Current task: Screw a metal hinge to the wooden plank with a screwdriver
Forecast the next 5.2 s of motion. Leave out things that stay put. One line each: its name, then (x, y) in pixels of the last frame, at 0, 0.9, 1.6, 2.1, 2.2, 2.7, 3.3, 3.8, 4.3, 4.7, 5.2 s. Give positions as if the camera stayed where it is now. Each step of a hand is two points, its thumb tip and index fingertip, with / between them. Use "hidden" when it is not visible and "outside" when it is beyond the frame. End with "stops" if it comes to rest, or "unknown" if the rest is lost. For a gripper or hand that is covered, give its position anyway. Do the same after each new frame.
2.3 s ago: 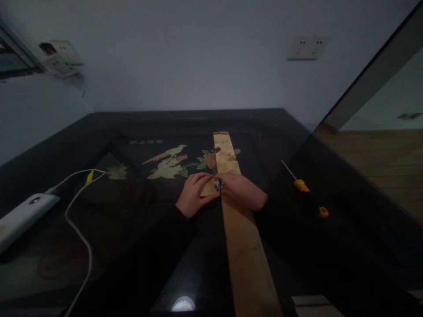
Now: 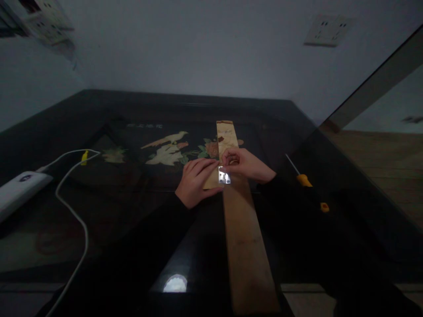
small metal hinge: (224, 175) (225, 176) (225, 176) (225, 176) (225, 175) (224, 175) (232, 169) (234, 171) (235, 172) (236, 176) (242, 192)
small wooden block: (211, 179) (212, 179) (212, 179) (211, 179) (211, 178) (212, 178) (212, 177) (176, 158) (136, 156) stops
left hand: (223, 187)/(220, 164) (222, 188)/(222, 164) (223, 189)/(222, 163) (222, 189)/(221, 164) (222, 188)/(221, 163) (222, 189)/(221, 165) (219, 185)/(219, 164) (183, 159)/(177, 147) (143, 153)/(131, 148) (141, 159)/(135, 150) (156, 154)/(153, 147)
right hand: (220, 171)/(225, 165) (222, 171)/(227, 166) (223, 172)/(227, 167) (221, 171)/(226, 166) (222, 171)/(226, 166) (220, 169)/(222, 165) (228, 163)/(229, 159) (230, 163)/(231, 159) (229, 163)/(231, 158) (234, 166)/(235, 162) (243, 181)/(244, 177)

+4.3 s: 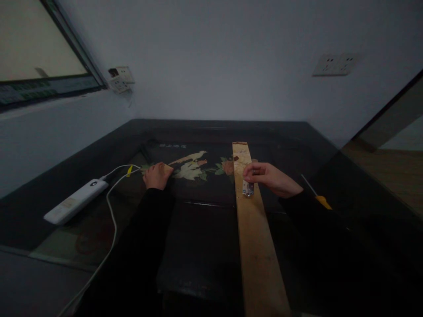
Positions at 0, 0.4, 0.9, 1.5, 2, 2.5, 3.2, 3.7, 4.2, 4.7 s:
small metal hinge: (248, 188) (249, 192) (255, 207) (249, 216) (245, 208) (245, 215) (244, 216) (242, 217) (242, 216) (241, 209)
left hand: (171, 169)/(162, 164) (169, 174)/(165, 166) (182, 170)/(180, 164) (254, 216)/(244, 218) (250, 213)/(241, 219) (252, 215)/(245, 221) (250, 217)/(239, 222) (251, 215)/(238, 221) (249, 214)/(237, 221) (246, 207)/(238, 215)
right hand: (243, 181)/(245, 176) (247, 183)/(248, 179) (255, 197)/(257, 194) (245, 207)/(247, 203) (247, 209)/(247, 203) (246, 210)/(246, 208) (247, 212)/(247, 211) (247, 213)/(245, 211) (252, 203)/(254, 201) (249, 221)/(243, 213)

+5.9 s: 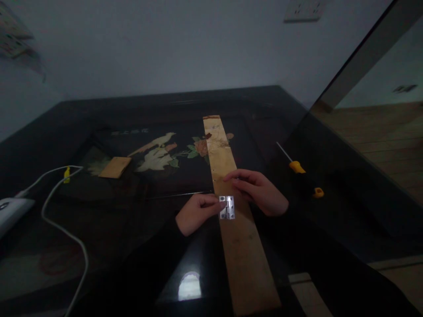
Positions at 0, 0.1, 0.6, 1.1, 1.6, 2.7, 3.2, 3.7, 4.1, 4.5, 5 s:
small metal hinge: (227, 208) (226, 209) (225, 208) (224, 207) (223, 204) (223, 209) (222, 204) (218, 194) (187, 171) (110, 179) (95, 189)
bunch of silver screws: hidden hidden hidden hidden hidden hidden (229, 194) (241, 187) hidden hidden hidden
left hand: (230, 204)/(228, 215) (230, 205)/(228, 216) (228, 205)/(226, 215) (226, 205)/(219, 216) (226, 203)/(219, 214) (229, 204)/(217, 216) (227, 200)/(219, 210) (223, 193)/(219, 199) (194, 174)/(191, 175) (111, 179)/(114, 173) (99, 191)/(102, 184)
right hand: (229, 181)/(223, 181) (229, 183)/(222, 182) (225, 190)/(220, 191) (219, 220)/(221, 212) (217, 211)/(223, 208) (219, 200)/(218, 197) (227, 182)/(228, 188) (233, 173)/(226, 178) (229, 180)/(222, 180) (229, 183)/(222, 180) (198, 192)/(195, 192)

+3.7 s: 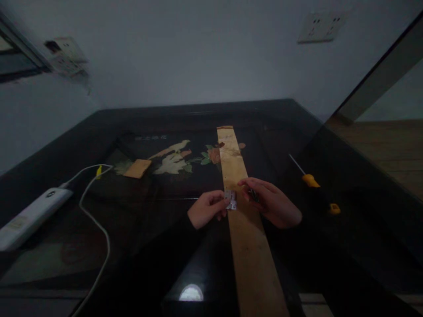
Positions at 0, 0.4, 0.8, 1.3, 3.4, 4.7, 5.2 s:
small metal hinge: (230, 200) (203, 176) (135, 178) (122, 185) (120, 190) stops
long wooden plank: (243, 203) (243, 203) (243, 203) (243, 203) hidden (166, 166) (168, 168)
bunch of silver screws: (253, 195) hidden hidden hidden hidden hidden (137, 196)
left hand: (235, 200)/(229, 205) (208, 179)/(204, 181) (134, 178)/(136, 174) (122, 188)/(124, 183) (151, 197)/(157, 184) (143, 195)/(150, 185) (198, 217)/(212, 209)
right hand: (245, 181)/(238, 186) (241, 187)/(234, 188) (241, 190)/(234, 188) (211, 197)/(208, 196) unknown

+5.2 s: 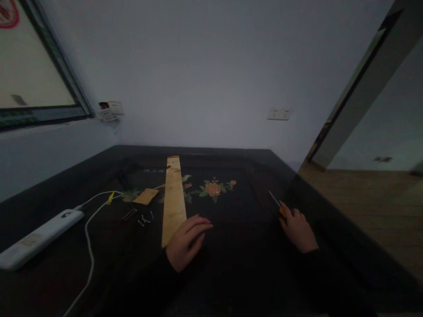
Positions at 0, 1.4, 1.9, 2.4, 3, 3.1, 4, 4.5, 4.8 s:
yellow and black screwdriver: (284, 213) (140, 183) (155, 177) stops
left hand: (199, 234)/(211, 227) (143, 185)/(142, 184) (160, 180)/(158, 179) unknown
right hand: (283, 216)/(282, 202) (221, 232)/(213, 230) (221, 235)/(211, 234) (223, 228)/(216, 227) (217, 223)/(205, 237) (217, 227)/(206, 237) (215, 228)/(207, 238) stops

